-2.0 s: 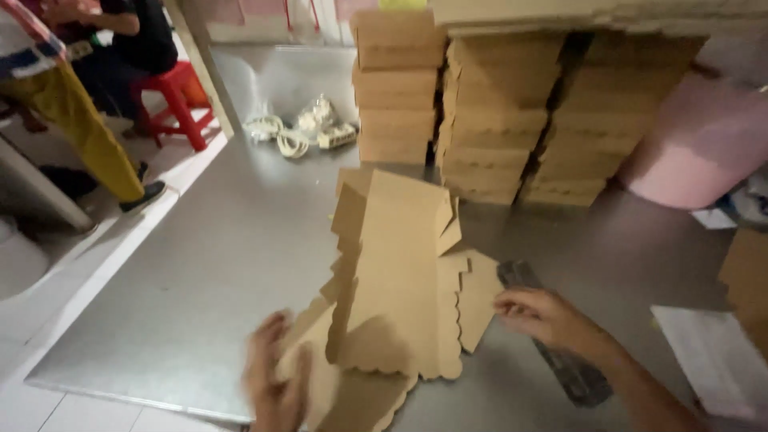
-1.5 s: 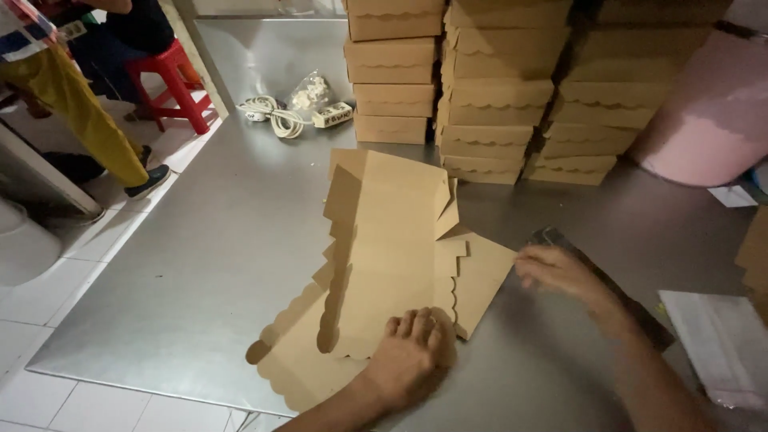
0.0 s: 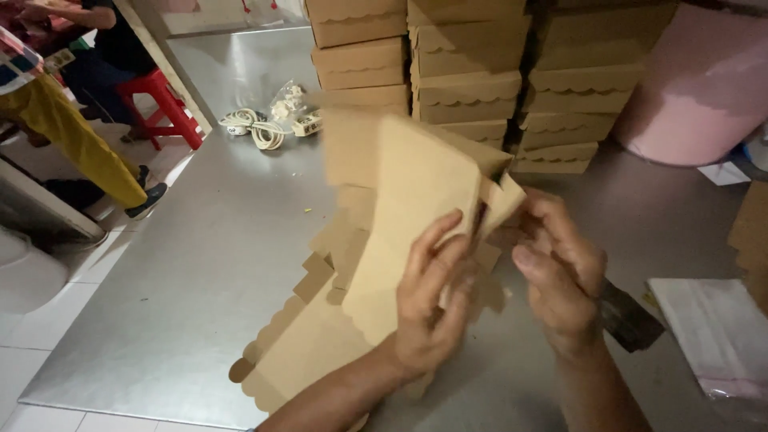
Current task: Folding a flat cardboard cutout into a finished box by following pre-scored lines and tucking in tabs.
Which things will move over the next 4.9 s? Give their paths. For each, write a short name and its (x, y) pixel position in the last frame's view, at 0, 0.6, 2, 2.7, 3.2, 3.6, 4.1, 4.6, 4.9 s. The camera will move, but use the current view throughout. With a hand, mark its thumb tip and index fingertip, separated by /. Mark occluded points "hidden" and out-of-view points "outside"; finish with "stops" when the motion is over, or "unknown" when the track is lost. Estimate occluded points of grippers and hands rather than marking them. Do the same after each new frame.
brown scalloped cardboard box cutout: (408, 216) (397, 237) (394, 237) (392, 238) (386, 239) (394, 237) (384, 240) (365, 246) (374, 236)
left hand: (469, 271)/(469, 231) (462, 270)/(460, 252) (429, 263)/(424, 281) (413, 268)/(402, 291) (403, 270)/(393, 295) (408, 268)/(411, 255) (411, 262)/(406, 232) (405, 268)/(412, 255) (464, 296)/(460, 280)
right hand: (521, 251)/(509, 192) (497, 274)/(492, 252) (457, 274)/(452, 271) (437, 282)/(436, 281) (417, 288)/(417, 281) (415, 277)/(412, 263) (423, 289)/(416, 265) (415, 293)/(410, 297) (518, 279)/(534, 207)

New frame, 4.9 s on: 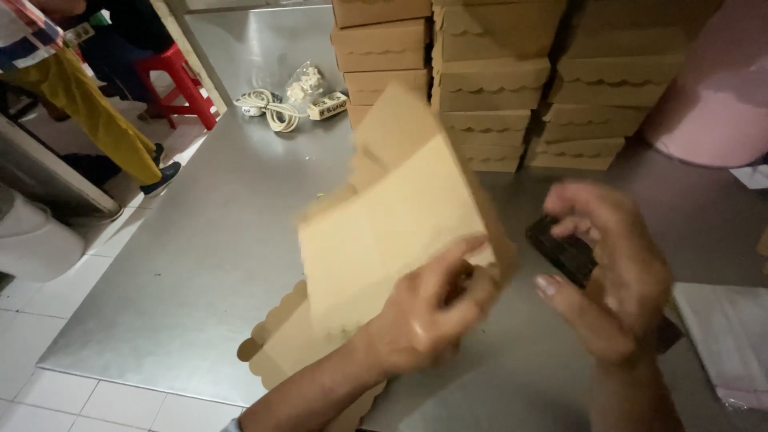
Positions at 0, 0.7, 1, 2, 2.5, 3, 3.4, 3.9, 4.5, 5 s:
brown scalloped cardboard box cutout: (390, 222) (376, 211) (374, 213) (365, 210) (360, 214) (352, 210) (359, 239) (363, 228) (357, 257) (360, 234)
left hand: (480, 288)/(478, 272) (370, 200)/(387, 204) (364, 206)/(367, 211) (395, 198)/(397, 211) (408, 244)/(410, 265) (425, 243)/(428, 269) (470, 318)/(449, 284) (400, 285)/(384, 307) (422, 303)/(426, 298) (407, 275)/(407, 293)
right hand: (541, 274)/(563, 199) (435, 273)/(423, 230) (447, 275)/(410, 251) (433, 262)/(421, 247) (436, 279)/(426, 240) (447, 269)/(446, 249) (464, 259)/(480, 278) (457, 272)/(490, 279) (433, 280)/(440, 286) (442, 273)/(456, 282)

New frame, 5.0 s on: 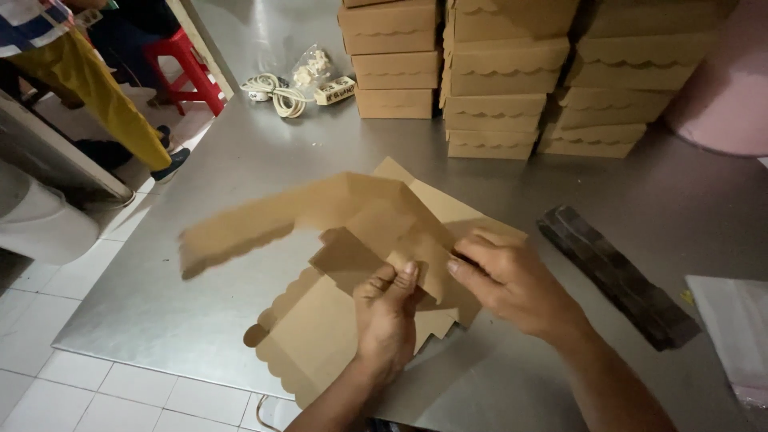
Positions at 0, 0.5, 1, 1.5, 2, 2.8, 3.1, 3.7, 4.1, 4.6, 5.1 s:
brown scalloped cardboard box cutout: (366, 222) (363, 211) (363, 210) (359, 209) (361, 207) (359, 208) (354, 211) (364, 207) stops
left hand: (413, 264)/(413, 282) (435, 278)/(433, 285) (422, 274)/(415, 300) (425, 274)/(419, 303) (425, 277)/(420, 302) (424, 287)/(415, 286) (416, 285)/(404, 277) (411, 279)/(406, 283) (413, 280)/(410, 293) (416, 280)/(405, 276) (424, 289)/(419, 290)
right hand: (450, 264)/(463, 273) (463, 253)/(485, 272) (462, 262)/(496, 282) (448, 275)/(452, 289) (446, 272)/(466, 292) (438, 272)/(464, 291) (434, 274)/(436, 274) (430, 269)/(433, 279) (430, 271)/(427, 273) (435, 270)/(433, 276) (431, 277)/(448, 293)

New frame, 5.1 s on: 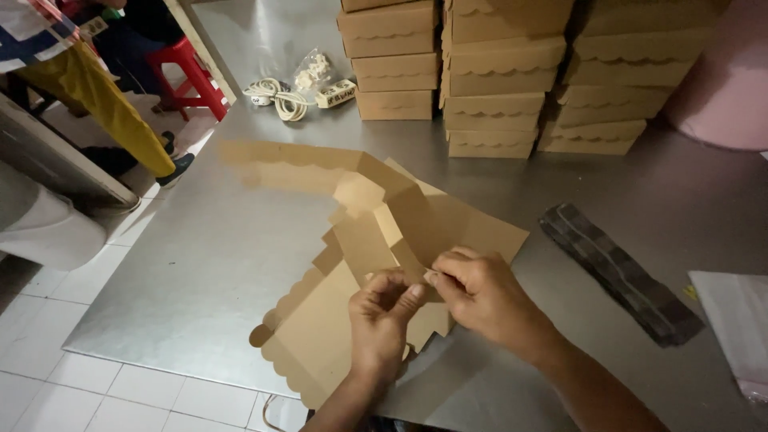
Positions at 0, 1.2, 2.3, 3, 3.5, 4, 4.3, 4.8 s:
brown scalloped cardboard box cutout: (366, 206) (359, 213) (369, 245) (364, 243) (346, 278) (352, 287) (364, 283) (352, 281)
left hand: (423, 287)/(419, 288) (399, 281)/(393, 285) (418, 308)/(428, 285) (345, 230)/(342, 259) (364, 271)/(383, 275) (392, 278)/(393, 259) (401, 279)/(389, 260) (399, 278)/(400, 262)
right hand: (429, 275)/(446, 290) (414, 279)/(420, 295) (405, 279)/(416, 214) (410, 284)/(428, 245) (412, 289)/(424, 254) (421, 275)/(433, 253) (427, 266)/(431, 259) (425, 275)/(422, 274)

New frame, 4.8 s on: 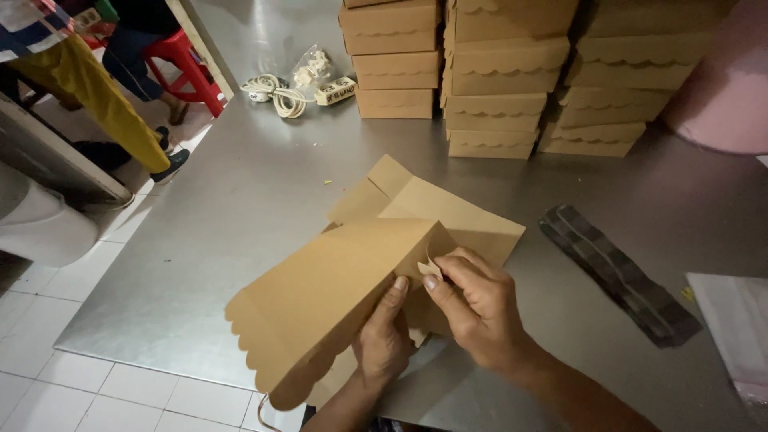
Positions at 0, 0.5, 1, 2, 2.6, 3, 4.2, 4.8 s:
brown scalloped cardboard box cutout: (354, 282) (348, 282) (337, 279) (349, 279) (349, 269) (429, 234) (414, 272) (414, 268)
left hand: (401, 279)/(402, 263) (407, 288)/(418, 273) (401, 277)/(400, 254) (405, 280)/(410, 264) (403, 281)/(407, 303) (459, 295)/(455, 297) (370, 210)/(378, 221) (385, 204)/(384, 224)
right hand: (429, 276)/(425, 275) (433, 277)/(428, 274) (428, 275)/(432, 286) (425, 276)/(424, 280) (422, 290)/(412, 284) (585, 200)/(532, 167) (459, 281)/(427, 234) (449, 289)/(421, 257)

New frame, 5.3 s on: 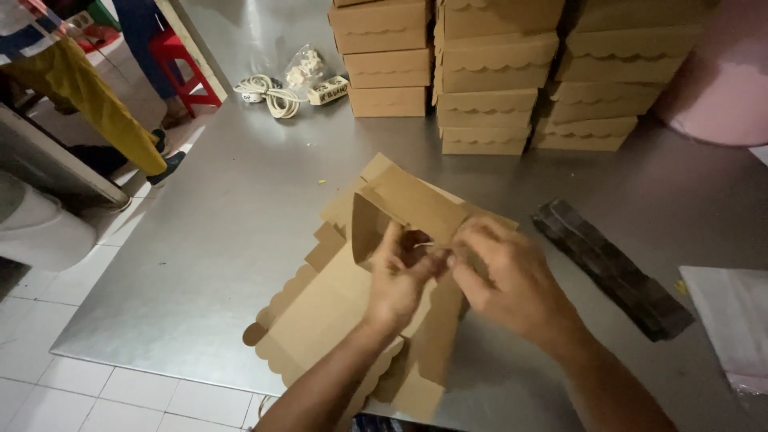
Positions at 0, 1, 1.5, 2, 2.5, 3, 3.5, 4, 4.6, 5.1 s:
brown scalloped cardboard box cutout: (414, 252) (419, 244) (414, 247) (406, 249) (396, 243) (532, 255) (413, 249) (414, 256) (404, 264) (396, 259)
left hand: (443, 256)/(427, 227) (451, 249)/(451, 264) (443, 261)/(438, 278) (438, 262)/(438, 274) (462, 274)/(470, 269) (619, 322)/(633, 318) (450, 259)/(450, 270) (458, 282)/(455, 280) (440, 294)/(433, 309) (437, 295)/(433, 301)
right hand: (453, 261)/(449, 245) (456, 244)/(462, 258) (452, 256)/(458, 255) (454, 252)/(460, 256) (503, 236)/(482, 237) (575, 271)/(568, 254) (458, 252)/(468, 267) (462, 267)/(492, 285) (487, 299)/(467, 298) (459, 283)/(450, 288)

